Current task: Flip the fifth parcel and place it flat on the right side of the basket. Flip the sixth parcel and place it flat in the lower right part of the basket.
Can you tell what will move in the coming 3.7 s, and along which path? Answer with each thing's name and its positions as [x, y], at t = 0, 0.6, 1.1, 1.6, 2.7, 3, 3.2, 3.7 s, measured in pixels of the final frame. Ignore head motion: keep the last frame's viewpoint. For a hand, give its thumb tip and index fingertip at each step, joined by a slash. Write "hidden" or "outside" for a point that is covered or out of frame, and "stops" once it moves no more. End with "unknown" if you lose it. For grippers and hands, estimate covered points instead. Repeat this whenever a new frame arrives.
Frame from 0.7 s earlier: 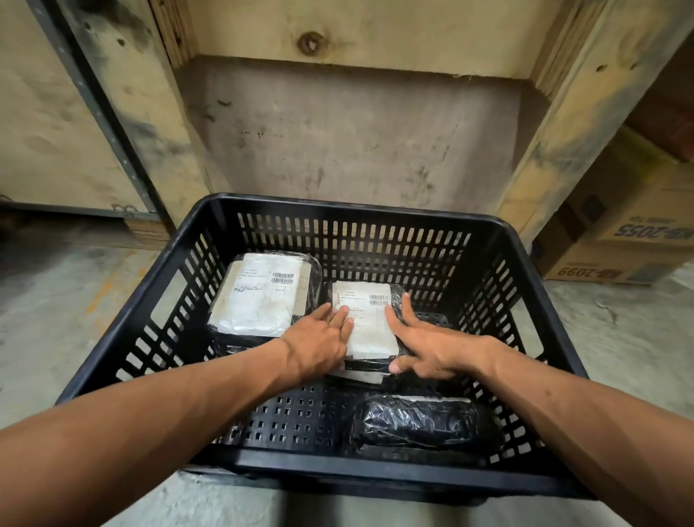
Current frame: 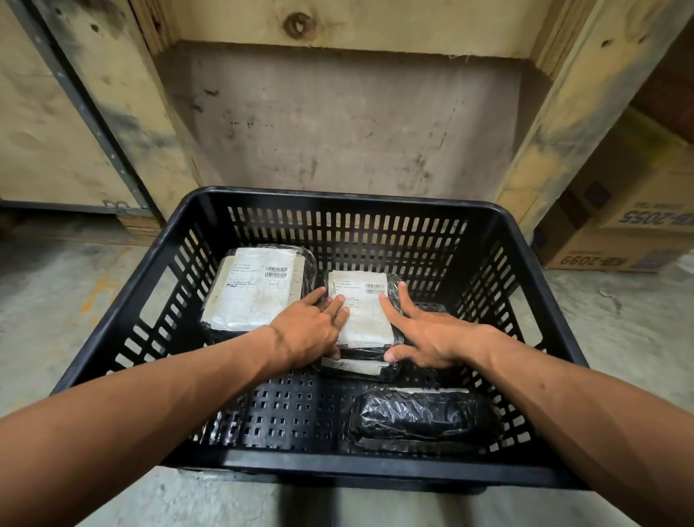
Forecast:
black plastic-wrapped parcel with white label: [420, 417] [420, 417] [416, 397] [423, 334] [380, 265] [388, 263] [373, 281] [363, 296]
left hand: [343, 349]/[348, 302] [395, 387]/[386, 351] [382, 398]/[389, 370] [386, 322]/[395, 258] [355, 231]/[345, 181] [369, 271]/[347, 222] [359, 288]/[339, 251] [354, 318]/[334, 269]
right hand: [389, 358]/[379, 296] [426, 376]/[409, 356] [435, 410]/[427, 375] [441, 302]/[421, 274] [402, 281]/[431, 188] [403, 281]/[435, 224] [374, 325]/[404, 243] [365, 360]/[391, 263]

